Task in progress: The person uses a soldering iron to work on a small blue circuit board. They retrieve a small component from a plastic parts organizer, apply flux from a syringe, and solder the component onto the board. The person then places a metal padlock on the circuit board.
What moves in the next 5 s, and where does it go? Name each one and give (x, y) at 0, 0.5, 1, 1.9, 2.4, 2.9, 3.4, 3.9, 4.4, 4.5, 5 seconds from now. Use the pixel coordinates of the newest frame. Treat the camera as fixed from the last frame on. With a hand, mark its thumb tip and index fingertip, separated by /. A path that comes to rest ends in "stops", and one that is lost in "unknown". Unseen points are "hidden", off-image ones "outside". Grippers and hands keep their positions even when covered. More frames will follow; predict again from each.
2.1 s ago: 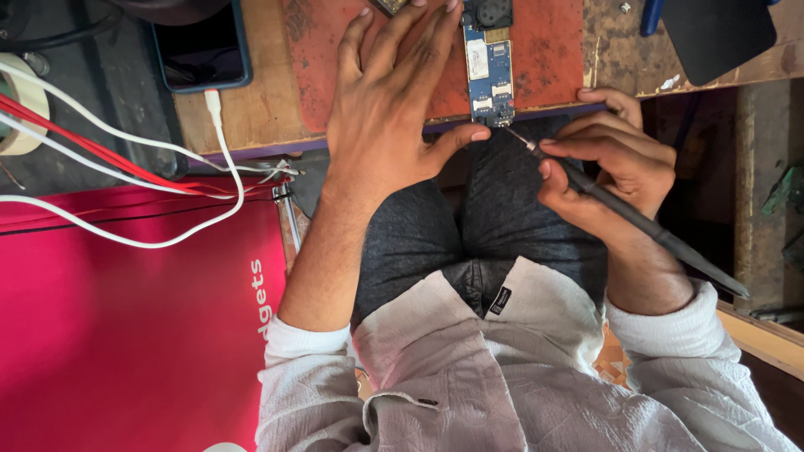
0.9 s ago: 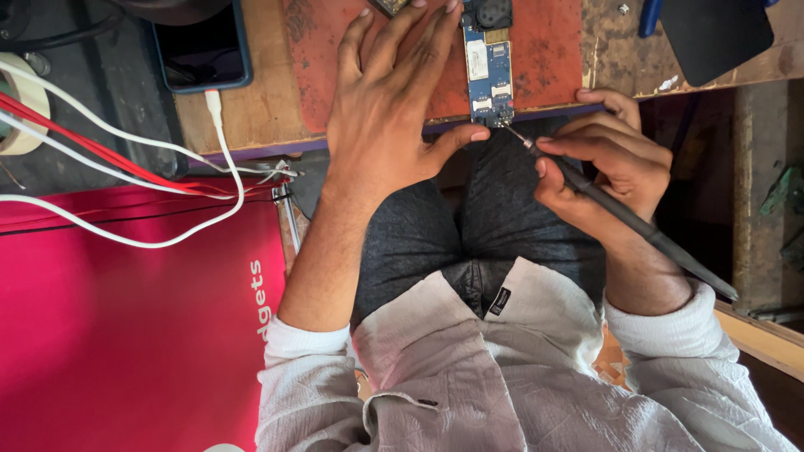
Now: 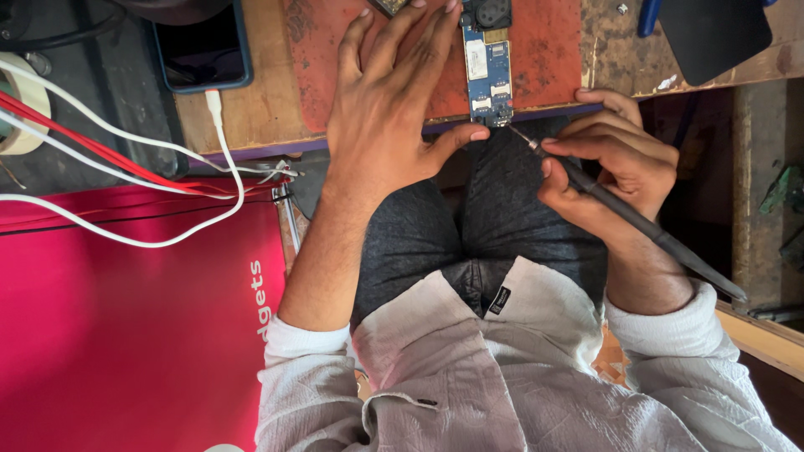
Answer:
black-handled soldering iron: (624, 211) (618, 211) (620, 209) (674, 195) hidden hidden hidden hidden (657, 199) (646, 196) (629, 195)
right hand: (540, 158)/(553, 149) (536, 157)/(549, 148) (533, 157)/(548, 148) (602, 123)/(616, 115) outside/(803, 63) outside (802, 88)/outside (766, 86)/(781, 67) (566, 148)/(577, 131) (558, 148)/(567, 134) (541, 152)/(551, 136)

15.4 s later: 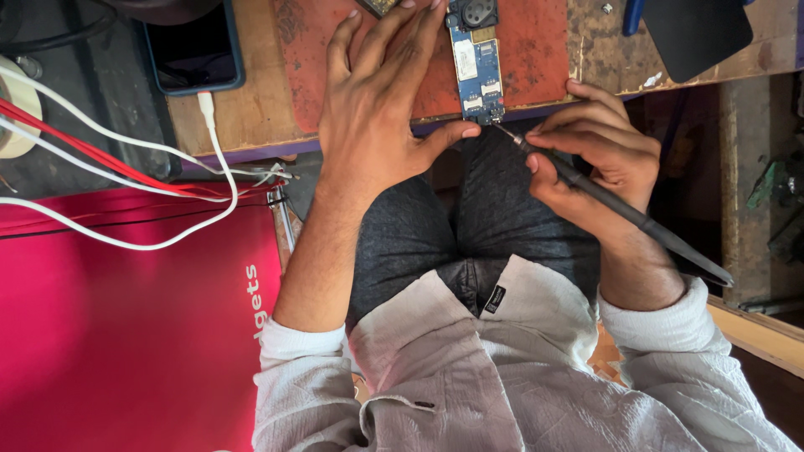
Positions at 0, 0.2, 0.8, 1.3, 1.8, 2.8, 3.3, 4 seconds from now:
black-handled soldering iron: (611, 201) (612, 201) (614, 203) (620, 202) (618, 202) (621, 205) (635, 204) (619, 200)
right hand: (527, 156)/(535, 141) (526, 157)/(535, 141) (528, 156)/(536, 141) (534, 154)/(544, 140) (530, 151)/(542, 138) (535, 155)/(542, 139) (549, 147)/(559, 134) (536, 152)/(545, 139)

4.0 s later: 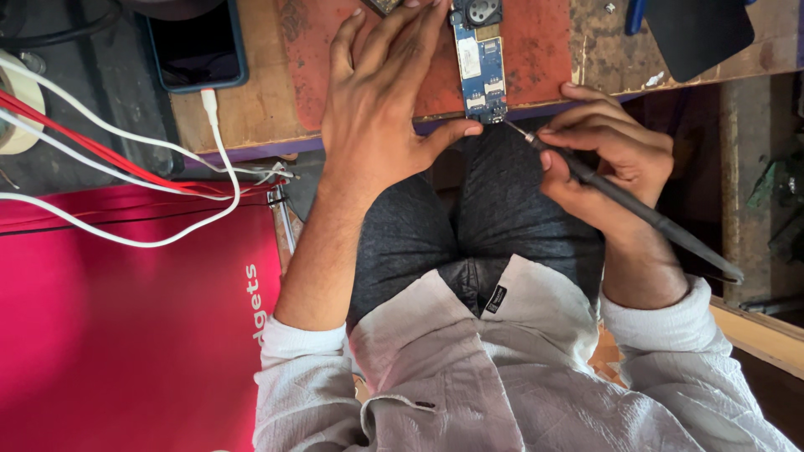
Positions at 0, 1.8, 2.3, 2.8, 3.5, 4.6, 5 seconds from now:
wooden drawer with purple front: (430, 127) (430, 127) (430, 127) (435, 127) (386, 219) (384, 308) (384, 308)
large clear plastic parts organizer: hidden hidden hidden hidden (461, 157) (481, 202) (469, 281)
left hand: (485, 132)/outside (464, 108)/(453, 56) (432, 167)/(415, 134) (414, 163)/(402, 149) (416, 300)/(403, 288) (336, 239)/(317, 257) (404, 432)/(331, 392)

